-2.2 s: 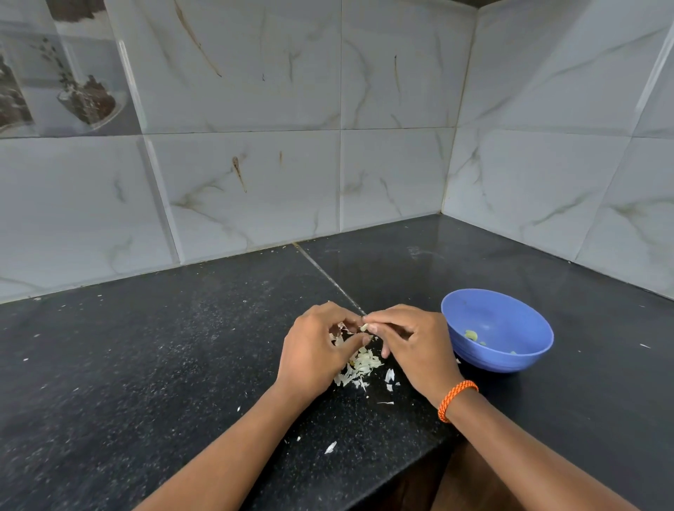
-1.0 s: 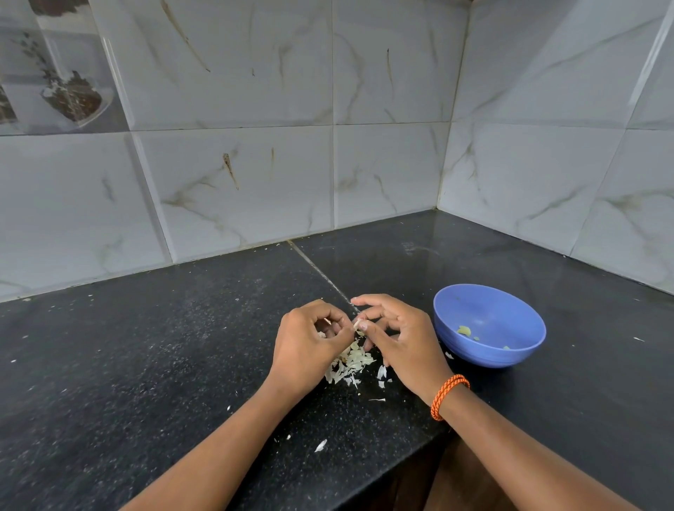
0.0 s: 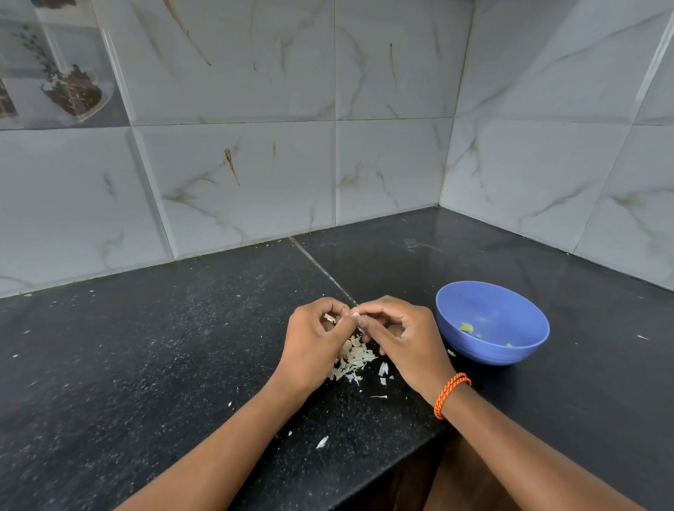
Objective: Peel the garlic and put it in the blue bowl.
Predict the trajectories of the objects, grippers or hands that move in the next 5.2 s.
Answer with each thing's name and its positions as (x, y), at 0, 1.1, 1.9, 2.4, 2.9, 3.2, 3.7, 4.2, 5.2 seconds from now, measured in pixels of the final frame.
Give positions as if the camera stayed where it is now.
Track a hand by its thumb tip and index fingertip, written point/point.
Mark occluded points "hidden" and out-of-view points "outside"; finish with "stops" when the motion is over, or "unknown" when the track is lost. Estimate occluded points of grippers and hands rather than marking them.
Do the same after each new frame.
left hand: (359, 313)/(355, 325) (344, 310)/(350, 311) (354, 315)/(357, 314) (357, 315)/(361, 315) (356, 316)/(360, 317) (355, 314)/(354, 316) (356, 315)/(356, 318) (347, 315)/(357, 308) (361, 319)/(366, 317)
right hand: (362, 319)/(356, 314) (363, 320)/(373, 322) (370, 316)/(368, 308) (365, 319)/(367, 306) (374, 314)/(369, 294) (364, 318)/(362, 295) (366, 317)/(363, 299) (371, 314)/(364, 296) (366, 320)/(367, 305)

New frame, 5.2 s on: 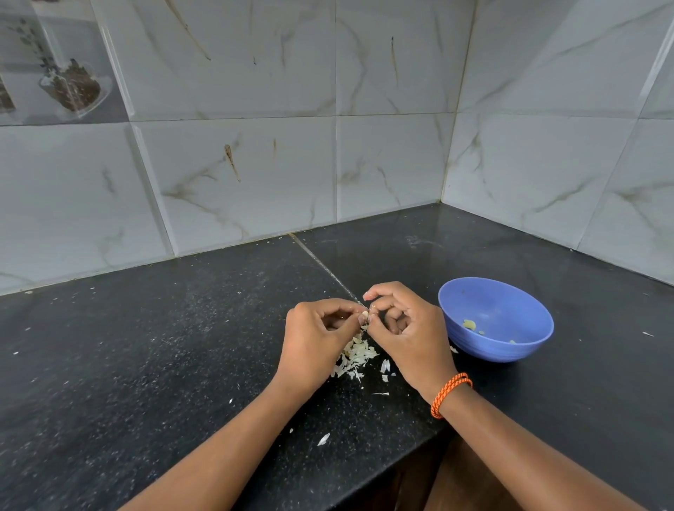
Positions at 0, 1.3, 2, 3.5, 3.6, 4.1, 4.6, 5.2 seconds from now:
small garlic clove: (364, 315) (360, 315) (365, 309) (361, 311) (361, 310) (378, 297) hidden hidden
left hand: (363, 315)/(368, 313) (362, 316)/(360, 313) (337, 308)/(357, 310) (356, 310)/(357, 315) (355, 307)/(358, 315) (330, 312)/(356, 299) (330, 309)/(348, 305) (318, 302)/(326, 303)
right hand: (368, 316)/(369, 302) (365, 317)/(367, 295) (375, 312)/(369, 290) (369, 312)/(363, 307) (368, 311)/(361, 307) (385, 291)/(383, 296) (471, 285)/(462, 293) (338, 326)/(344, 335)

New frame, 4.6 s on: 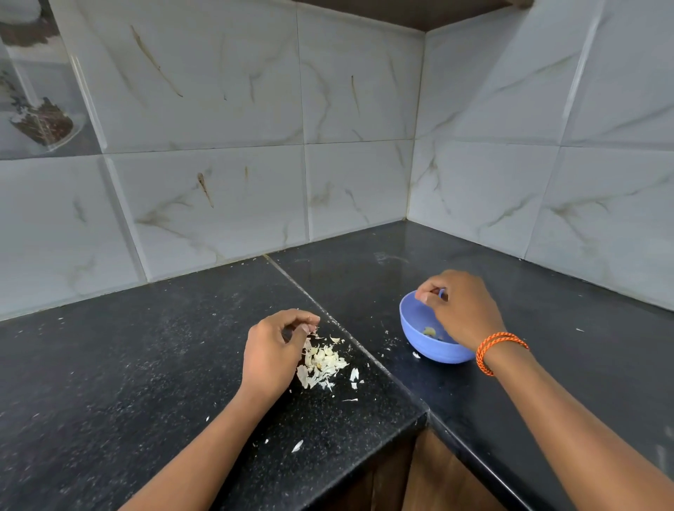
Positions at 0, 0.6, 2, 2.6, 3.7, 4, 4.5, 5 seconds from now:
plump garlic clove: hidden hidden (313, 325) (298, 316) (322, 329) (323, 326) (316, 318) (315, 320)
left hand: (302, 325)/(317, 320) (290, 319)/(298, 320) (306, 324)/(314, 319) (302, 316)/(298, 313) (321, 326)/(321, 328) (320, 324)/(322, 330) (309, 315)/(313, 320) (314, 321)/(312, 316)
right hand: (427, 296)/(419, 303) (309, 341)/(315, 348) (318, 322)/(314, 325) (332, 320)/(316, 325) (334, 332)/(331, 336) (333, 329)/(332, 333) (334, 319)/(328, 325) (331, 323)/(329, 324)

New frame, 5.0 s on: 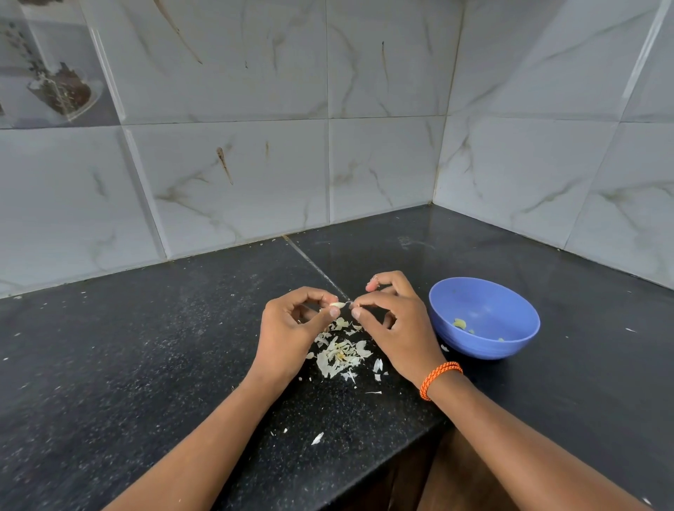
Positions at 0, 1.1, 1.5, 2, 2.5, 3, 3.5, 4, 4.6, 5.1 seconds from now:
plump garlic clove: (338, 306) (345, 315) (358, 316) (364, 312) (360, 316) (355, 320) (353, 316) stops
left hand: (337, 307)/(335, 302) (345, 315)/(344, 310) (336, 307)/(340, 305) (328, 310)/(340, 303) (327, 309)/(339, 301) (358, 325)/(353, 319) (348, 317)/(352, 315) (340, 310)/(349, 308) (353, 314)/(352, 292) (349, 308)/(354, 325)
right hand: (355, 310)/(353, 310) (348, 322)/(342, 302) (363, 314)/(359, 310) (370, 302)/(364, 310) (380, 317)/(364, 324) (367, 316)/(355, 308) (365, 313)/(355, 308) (371, 309)/(355, 301) (362, 313)/(361, 295) (365, 313)/(382, 304)

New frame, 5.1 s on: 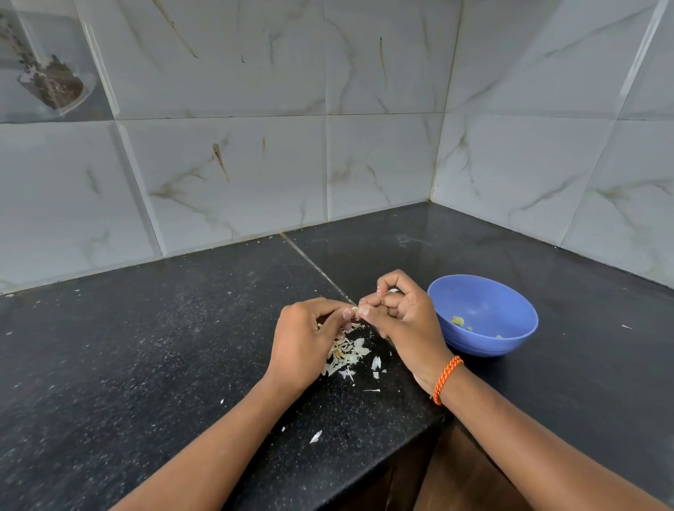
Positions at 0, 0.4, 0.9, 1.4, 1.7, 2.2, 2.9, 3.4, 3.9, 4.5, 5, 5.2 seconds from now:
plump garlic clove: (354, 311) (342, 308) (350, 313) (353, 299) (355, 290) (356, 300) (357, 313) (358, 312) (356, 302) (365, 312) (366, 304) (366, 300)
left hand: (347, 306)/(352, 323) (342, 309)/(344, 301) (350, 314)/(347, 310) (333, 307)/(340, 293) (331, 311)/(339, 289) (335, 297)/(342, 299) (358, 317)/(359, 310) (354, 310)/(358, 310) (349, 301)/(352, 298) (336, 306)/(344, 300) stops
right hand: (363, 311)/(381, 302) (367, 307)/(359, 293) (359, 313)/(359, 304) (366, 315)/(357, 316) (359, 284)/(358, 288) (367, 333)/(359, 340) (371, 311)/(363, 304) (365, 312)/(361, 313) (368, 308)/(359, 303) (368, 310)/(363, 307) (374, 314)/(361, 319) (377, 290)/(370, 297)

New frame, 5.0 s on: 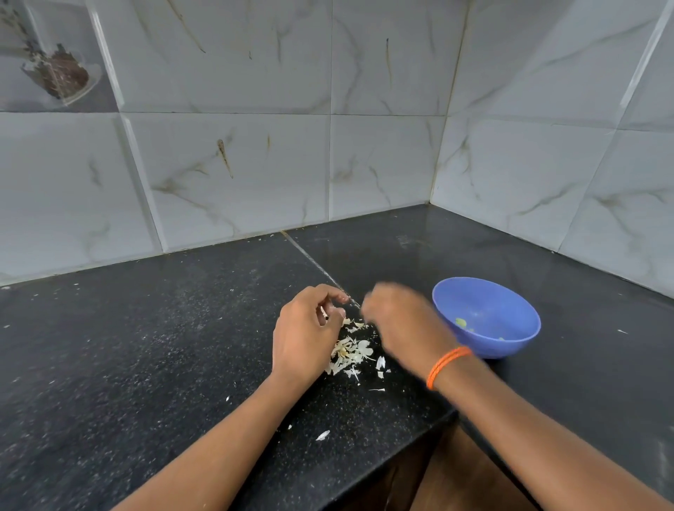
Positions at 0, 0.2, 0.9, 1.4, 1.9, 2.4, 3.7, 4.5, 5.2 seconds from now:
plump garlic clove: (372, 304) (372, 300) (359, 309) stops
left hand: (338, 308)/(348, 300) (337, 308)/(347, 301) (362, 314)/(359, 311) (355, 307)/(355, 305) (361, 311)/(359, 297) (355, 311)/(354, 300) (357, 312)/(358, 303) (361, 313)/(356, 306) (354, 312)/(354, 301)
right hand: (380, 314)/(367, 318) (383, 290)/(376, 297) (369, 309)/(357, 297) (369, 310)/(365, 304) (367, 307)/(367, 306) (374, 303)/(372, 303) (368, 302)/(371, 280) (366, 310)/(358, 312) (370, 306)/(361, 312)

